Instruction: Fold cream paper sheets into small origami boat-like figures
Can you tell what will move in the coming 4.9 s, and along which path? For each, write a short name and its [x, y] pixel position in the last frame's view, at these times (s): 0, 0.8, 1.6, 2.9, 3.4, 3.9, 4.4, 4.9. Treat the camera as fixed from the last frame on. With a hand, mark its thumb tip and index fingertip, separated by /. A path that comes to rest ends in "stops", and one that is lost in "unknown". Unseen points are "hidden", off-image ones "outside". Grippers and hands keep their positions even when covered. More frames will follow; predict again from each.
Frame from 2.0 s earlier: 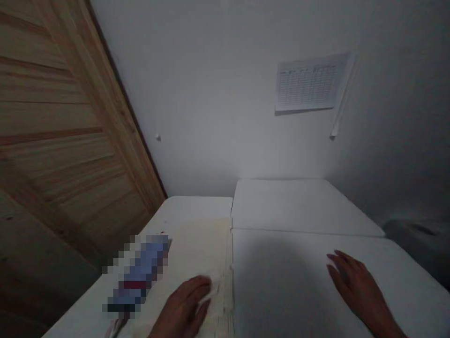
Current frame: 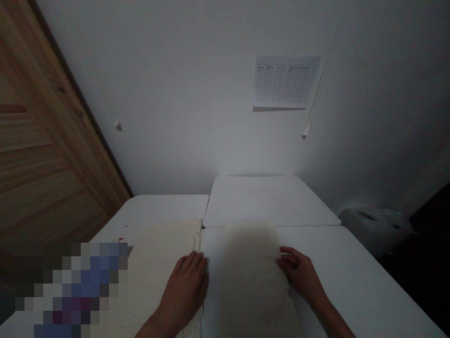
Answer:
cream paper sheet: [255, 280] [248, 277] [247, 270] [247, 272] [242, 290] [243, 297] [253, 273] [248, 278]
left hand: [203, 275]/[210, 264] [224, 261]/[221, 264] [223, 248]/[221, 254] [223, 250]/[222, 252] [220, 254]/[223, 254] [224, 258]/[228, 258] [221, 246]/[225, 253] [226, 251]/[221, 263]
right hand: [278, 260]/[277, 251] [274, 258]/[274, 255] [268, 244]/[271, 239] [271, 253]/[272, 254] [282, 253]/[275, 254] [247, 279]/[240, 268] [262, 252]/[261, 243] [255, 257]/[258, 246]

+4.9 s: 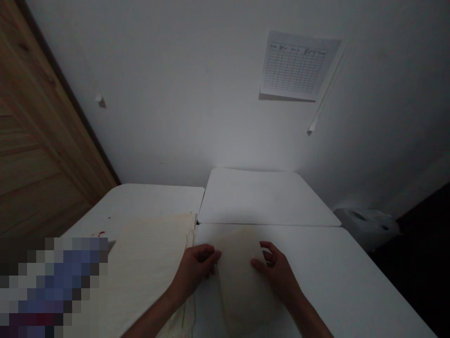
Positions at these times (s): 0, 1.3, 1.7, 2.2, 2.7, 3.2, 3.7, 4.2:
cream paper sheet: [246, 284] [246, 292] [246, 290] [246, 292] stops
left hand: [222, 252]/[216, 265] [222, 254]/[217, 271] [222, 255]/[216, 273] [223, 258]/[216, 277] [221, 255]/[220, 266] [221, 255]/[219, 268] stops
right hand: [254, 260]/[257, 246] [252, 258]/[257, 244] [252, 258]/[257, 246] [256, 254]/[256, 251] stops

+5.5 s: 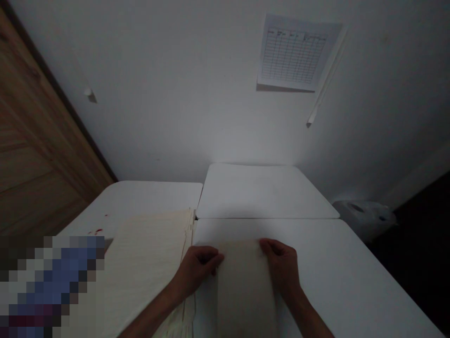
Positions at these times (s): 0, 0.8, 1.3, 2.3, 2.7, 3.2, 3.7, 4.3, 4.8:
cream paper sheet: [245, 289] [242, 285] [240, 273] [240, 283] [240, 282] [239, 282] [238, 279] [240, 266] [239, 252]
left hand: [224, 256]/[216, 271] [220, 250]/[218, 259] [220, 250]/[218, 261] [214, 241]/[213, 248] [214, 241]/[214, 250] [214, 240]/[213, 247] [211, 239]/[213, 242] [218, 246]/[216, 256] [221, 250]/[219, 263]
right hand: [262, 241]/[258, 242] [259, 243]/[255, 248] [260, 243]/[254, 246] [255, 250]/[253, 257] [256, 250]/[254, 258] [255, 250]/[252, 258] [254, 256]/[252, 264] [257, 251]/[255, 258] [260, 245]/[254, 248]

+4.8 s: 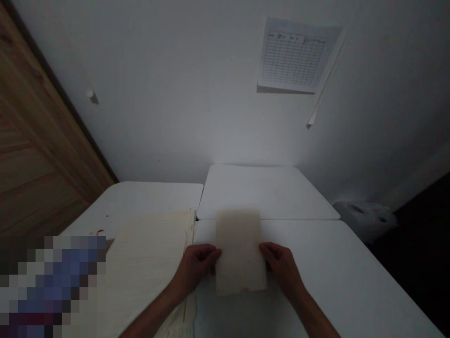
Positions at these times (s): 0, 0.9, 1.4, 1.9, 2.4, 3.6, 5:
cream paper sheet: [240, 253] [237, 261] [238, 260] [235, 263] stops
left hand: [221, 251]/[220, 264] [218, 255]/[212, 269] [225, 286]/[233, 281] [252, 331]/[256, 312] [238, 333]/[245, 309] [251, 321]/[262, 304] [222, 300]/[228, 238]
right hand: [261, 246]/[254, 249] [258, 253]/[251, 252] [260, 275]/[255, 255] [265, 299]/[255, 255] [266, 307]/[256, 255] [257, 275]/[255, 250] [250, 269]/[245, 242]

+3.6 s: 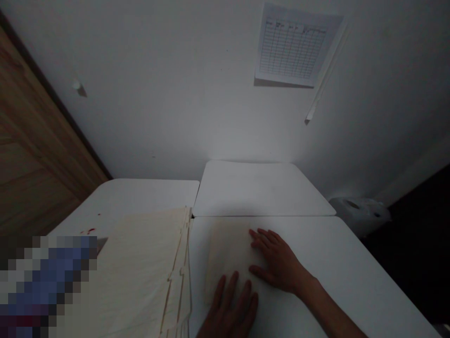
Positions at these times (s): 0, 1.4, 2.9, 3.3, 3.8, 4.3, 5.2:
cream paper sheet: [230, 259] [233, 261] [233, 275] [232, 284] [234, 267] [233, 257] [241, 294]
left hand: [246, 317]/[258, 300] [217, 298]/[224, 236] [216, 263]/[217, 240] [212, 264]/[222, 247] [214, 253]/[215, 242] [214, 246]/[213, 251] [219, 266]/[225, 269]
right hand: [253, 273]/[251, 247] [246, 266]/[241, 239] [256, 251]/[253, 244] [253, 253]/[256, 230] [259, 245]/[260, 243] [256, 250]/[256, 248] [258, 259]/[249, 259]

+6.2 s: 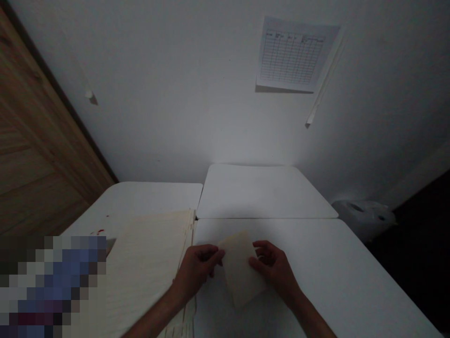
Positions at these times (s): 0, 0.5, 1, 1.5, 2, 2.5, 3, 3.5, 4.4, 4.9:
cream paper sheet: [243, 269] [250, 286] [249, 286] [249, 288] [248, 291] [247, 295] [248, 294] [247, 288] [241, 275] [240, 268]
left hand: [225, 251]/[224, 263] [234, 264]/[230, 278] [233, 263]/[230, 275] [232, 260]/[228, 278] [231, 260]/[228, 276] [231, 260]/[226, 278] [232, 261]/[227, 277] [238, 269]/[228, 288] [231, 258]/[226, 275] [228, 254]/[225, 270]
right hand: [251, 260]/[252, 247] [254, 256]/[250, 248] [253, 256]/[250, 251] [252, 259]/[251, 251] [254, 252]/[251, 255] [257, 252]/[251, 259] [257, 253]/[252, 257] [260, 249]/[255, 251] [255, 255]/[251, 259] [252, 258]/[251, 266]

